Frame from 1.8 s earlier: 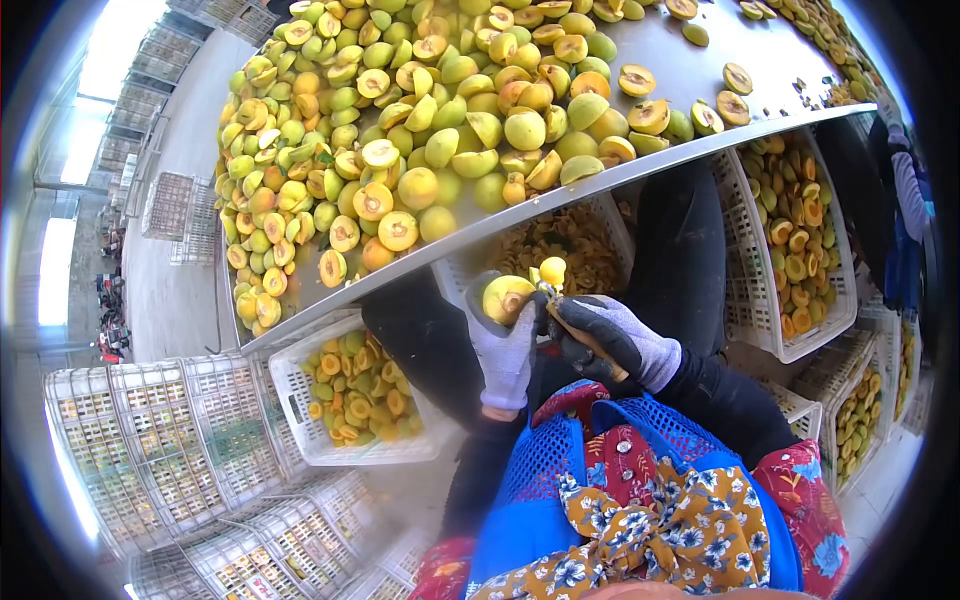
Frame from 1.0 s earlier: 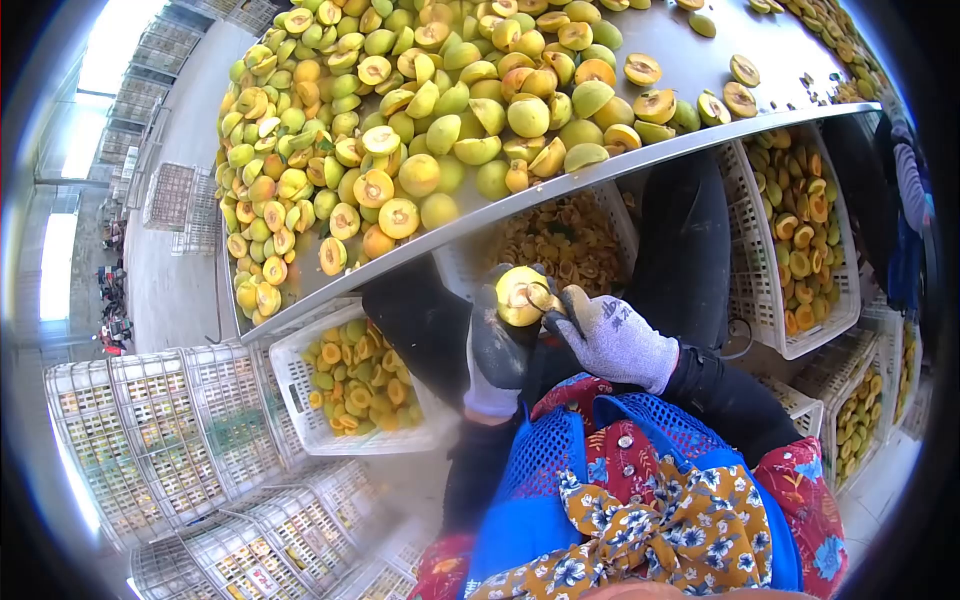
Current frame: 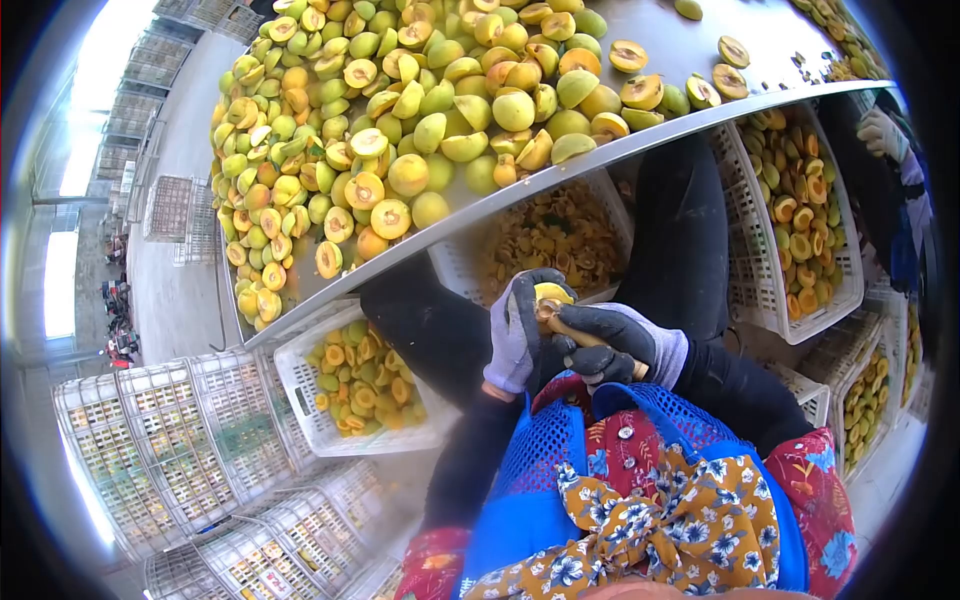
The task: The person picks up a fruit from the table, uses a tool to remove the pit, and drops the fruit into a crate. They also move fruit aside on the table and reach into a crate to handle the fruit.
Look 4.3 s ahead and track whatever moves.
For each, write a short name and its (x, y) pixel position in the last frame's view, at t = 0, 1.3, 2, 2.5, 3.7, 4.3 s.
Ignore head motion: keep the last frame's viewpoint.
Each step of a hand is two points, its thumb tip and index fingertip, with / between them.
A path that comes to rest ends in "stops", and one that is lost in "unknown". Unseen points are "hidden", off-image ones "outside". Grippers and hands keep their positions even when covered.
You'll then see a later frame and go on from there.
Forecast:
wooden-handled pitting tool: (579, 333) (580, 289) (556, 303) (548, 321) (576, 333) (578, 334)
yellow-green fruit half: (408, 174) (421, 206) (503, 298) (520, 300) (541, 297) (533, 282)
left hand: (531, 283)/(553, 279) (428, 221)/(419, 193) (523, 294)/(507, 267) (494, 287)/(515, 279) (531, 281)/(557, 280) (509, 267)/(538, 262)
right hand: (569, 306)/(560, 340) (571, 291)/(577, 312) (554, 325)/(573, 304) (538, 332)/(539, 348) (562, 303)/(562, 339) (570, 299)/(561, 341)

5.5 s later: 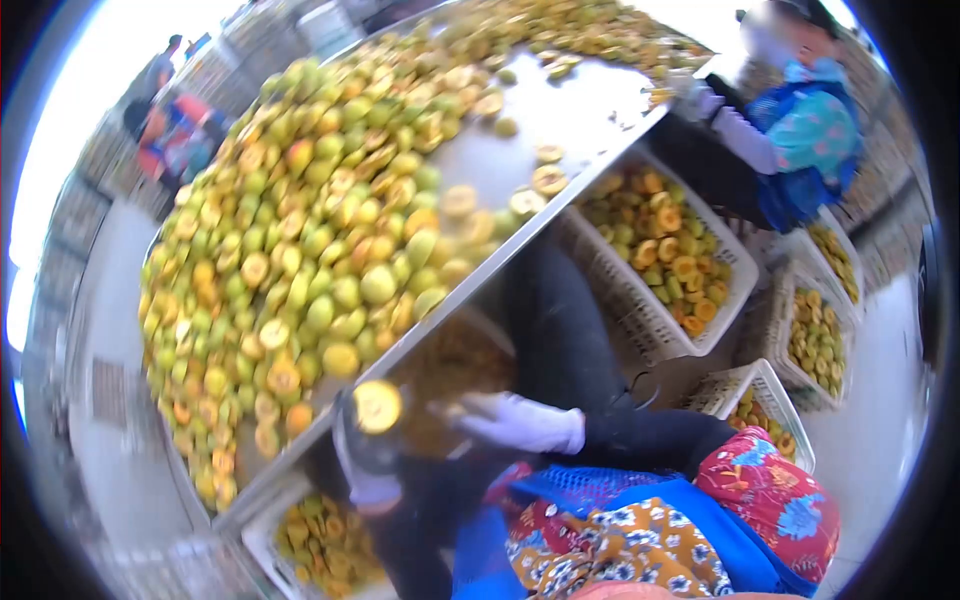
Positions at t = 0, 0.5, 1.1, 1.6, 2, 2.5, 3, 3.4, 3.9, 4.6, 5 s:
wooden-handled pitting tool: (454, 411) (449, 421) (457, 428) (454, 435) (456, 439) (464, 449) (465, 432) (459, 405) (456, 415) (435, 418) (450, 434)
yellow-green fruit half: (375, 406) (413, 420) (427, 425) (423, 438) (427, 441) (429, 429) (427, 414) (299, 483) hidden hidden hidden
yellow fruit half: (341, 358) (341, 358) (341, 358) (341, 358) (341, 358) (341, 358) (341, 358) (341, 358) (340, 361) (408, 416) (418, 412)
left hand: (383, 407)/(376, 390) (384, 408)/(409, 392) (397, 412)/(414, 400) (385, 435)/(419, 412) (392, 436)/(429, 418) (405, 427)/(425, 414) (399, 402)/(436, 396) (305, 480)/(283, 490) (334, 358)/(329, 350) (390, 403)/(403, 397) (387, 405)/(408, 395)
right hand: (458, 422)/(467, 421) (448, 439)/(456, 422) (450, 446)/(465, 435) (460, 453)/(467, 432) (464, 459)/(473, 436) (446, 435)/(456, 465) (452, 415)/(460, 440) (442, 385)/(433, 414) (434, 400)/(444, 423) (440, 433)/(450, 415) (438, 415)/(453, 450)

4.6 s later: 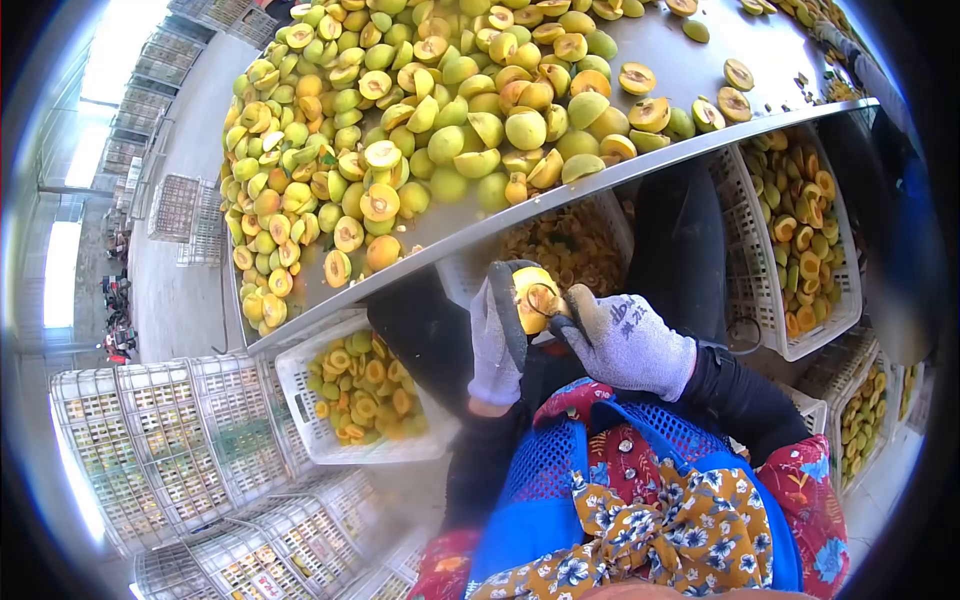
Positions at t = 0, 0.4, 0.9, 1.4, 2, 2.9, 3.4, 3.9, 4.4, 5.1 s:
wooden-handled pitting tool: (562, 310) (578, 339) (592, 291) (573, 309) (548, 317) (573, 337) (570, 287) (531, 306) (547, 333) (582, 348)
yellow fruit half: (534, 297) (546, 297) (360, 340) hidden hidden hidden hidden hidden hidden hidden
orange-yellow fruit half: (382, 252) (382, 252) (382, 252) (400, 236) (521, 307) (515, 289) hidden hidden hidden hidden
yellow-green fruit half: (336, 268) (336, 268) (336, 268) (336, 268) (336, 268) (336, 268) (334, 267) (450, 281) (525, 315) (553, 316)
left hand: (522, 276)/(533, 272) (514, 277)/(538, 271) (356, 335)/(336, 334) (387, 223)/(387, 233) (518, 301)/(525, 284) (474, 277)/(513, 269) (321, 277)/(291, 283) (411, 269)/(442, 261) (495, 301)/(515, 296) (541, 300)/(545, 300)
right hand: (562, 330)/(580, 313) (573, 310)/(574, 358) (590, 262)/(579, 298) (559, 284)/(557, 317) (546, 338)/(563, 322) (575, 303)/(568, 348) (573, 263)/(543, 278) (534, 325)/(544, 311) (543, 360)/(553, 341) (569, 324)/(562, 353)

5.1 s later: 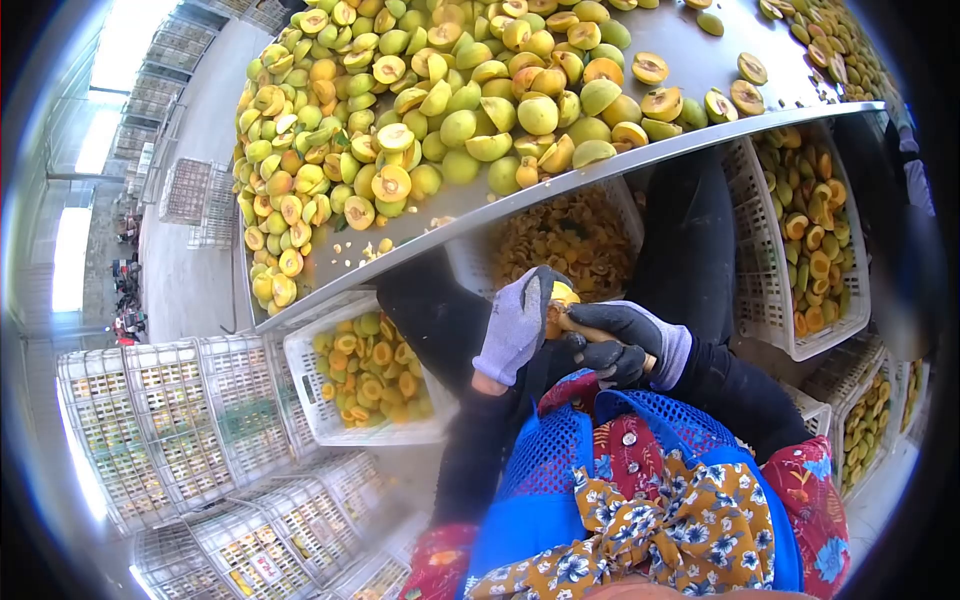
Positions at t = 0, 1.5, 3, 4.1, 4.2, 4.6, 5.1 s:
wooden-handled pitting tool: (588, 331) (580, 289) (573, 293) (568, 321) (566, 322) (571, 328) (595, 338)
yellow-green fruit half: (358, 211) (358, 211) (525, 281) (544, 308) (544, 308) (547, 310) (553, 292)
left hand: (548, 282)/(553, 283) (334, 234)/(305, 231) (531, 285)/(519, 259) (515, 296)/(534, 286) (513, 297)/(534, 288) (524, 304)/(536, 291) (532, 283)/(557, 271)
right hand: (576, 307)/(568, 335) (570, 260)/(556, 282) (553, 320)/(561, 299) (561, 342)/(579, 324) (562, 346)/(580, 324) (558, 344)/(567, 342) (593, 309)/(577, 349)

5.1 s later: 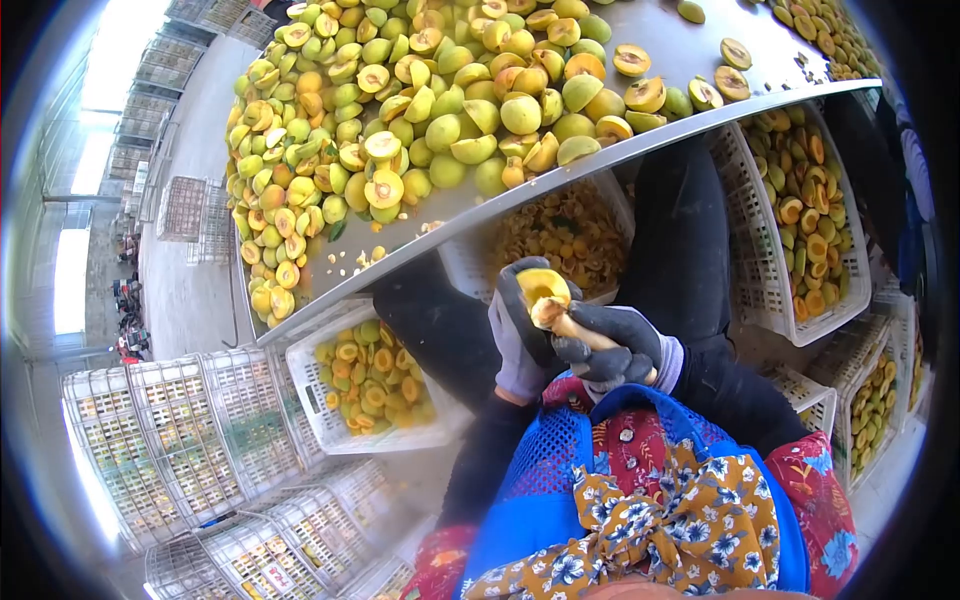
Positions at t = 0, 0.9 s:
wooden-handled pitting tool: (585, 334) (542, 265)
yellow-green fruit half: (384, 187) (417, 217)
left hand: (520, 283)/(545, 270) (419, 217)/(399, 201)
right hand: (581, 306)/(567, 347) (536, 277)/(544, 281)

